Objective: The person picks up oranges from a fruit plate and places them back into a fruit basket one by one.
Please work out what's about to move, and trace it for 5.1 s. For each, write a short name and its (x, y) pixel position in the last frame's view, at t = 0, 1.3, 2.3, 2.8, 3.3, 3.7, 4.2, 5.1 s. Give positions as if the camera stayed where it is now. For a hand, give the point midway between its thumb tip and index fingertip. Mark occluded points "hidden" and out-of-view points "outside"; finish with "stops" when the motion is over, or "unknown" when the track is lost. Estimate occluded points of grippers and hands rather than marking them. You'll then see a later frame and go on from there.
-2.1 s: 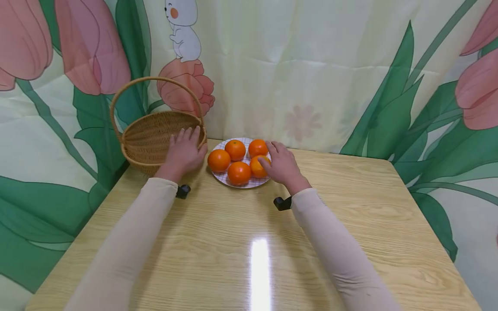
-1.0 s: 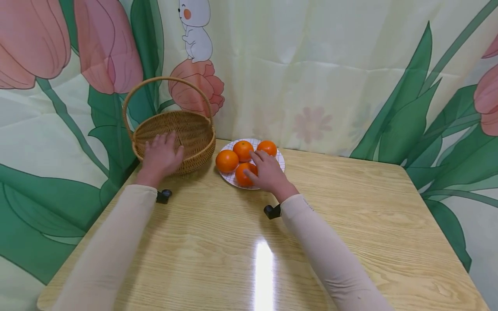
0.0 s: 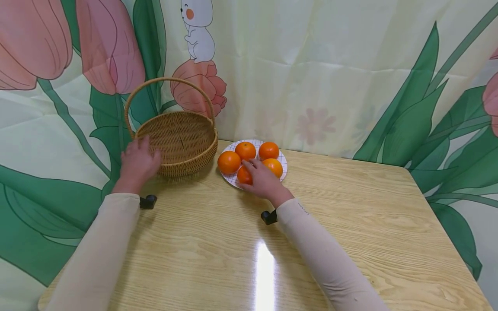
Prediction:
orange: (247, 176) (245, 169) (231, 151) (222, 145) (210, 141) (201, 139) (195, 140) (191, 148)
left hand: (152, 141) (141, 147) (145, 148) stops
right hand: (243, 174) (243, 168) (231, 151) (220, 145) (209, 141) (200, 139) (195, 140) (191, 149)

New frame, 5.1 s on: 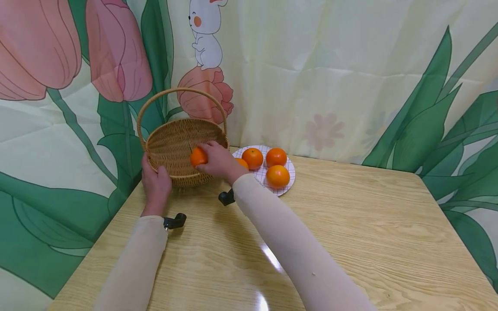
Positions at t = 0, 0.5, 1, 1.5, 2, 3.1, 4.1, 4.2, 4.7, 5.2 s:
orange: (239, 168) (239, 168) (239, 168) (239, 168) (239, 168) (235, 170) (242, 165) (242, 164) (241, 155) (233, 146)
right hand: (198, 156) (202, 157) (217, 150) (231, 155) (233, 162) (233, 171) (239, 165) (239, 164) (238, 154) (232, 146)

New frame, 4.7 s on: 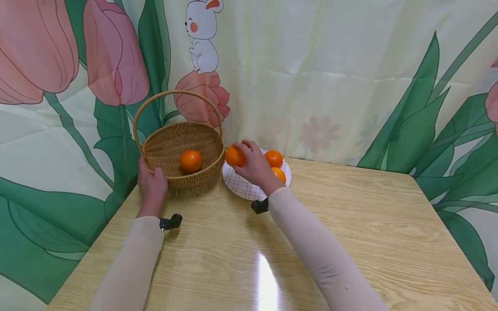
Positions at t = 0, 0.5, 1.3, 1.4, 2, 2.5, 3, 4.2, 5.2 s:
orange: (236, 155) (228, 147) (213, 146) (212, 147) (205, 152) (192, 164) stops
right hand: (235, 156) (229, 148) (213, 147) (211, 148) (205, 153) (207, 154) (214, 154) (236, 153) (241, 158)

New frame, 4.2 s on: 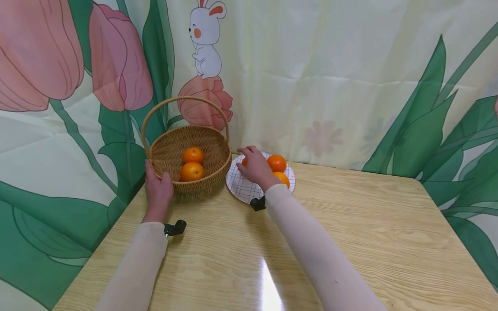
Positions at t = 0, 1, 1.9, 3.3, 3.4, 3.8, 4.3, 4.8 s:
orange: (251, 163) (250, 163) (249, 167) (246, 153) (245, 152) (239, 148) (229, 145) (222, 147)
right hand: (239, 158) (244, 162) (245, 166) (245, 152) (244, 151) (237, 148) (228, 146) (220, 147)

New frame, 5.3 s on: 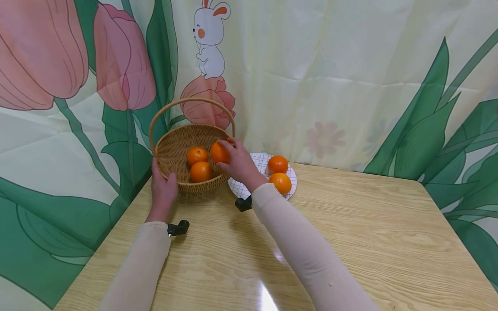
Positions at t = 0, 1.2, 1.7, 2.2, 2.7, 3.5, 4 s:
orange: (221, 152) (209, 169) stops
orange: (280, 184) (280, 184) (280, 184) (280, 184) (280, 184) (275, 182) (269, 176)
right hand: (219, 152) (232, 159) (245, 164) (257, 169) (269, 176) (271, 182) (265, 176)

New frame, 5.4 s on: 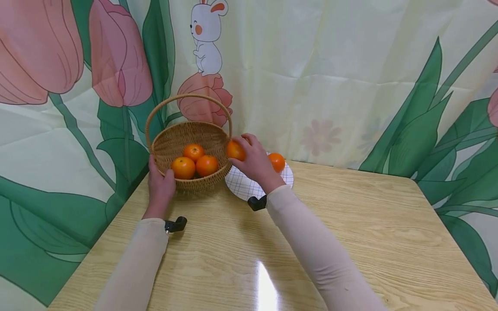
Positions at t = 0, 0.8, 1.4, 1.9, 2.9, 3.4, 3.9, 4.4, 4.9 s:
orange: (237, 151) (218, 151) (208, 164) (196, 173) stops
right hand: (232, 149) (213, 150) (207, 155) (214, 157) (240, 157) (250, 157) (261, 158) (266, 159) (269, 162)

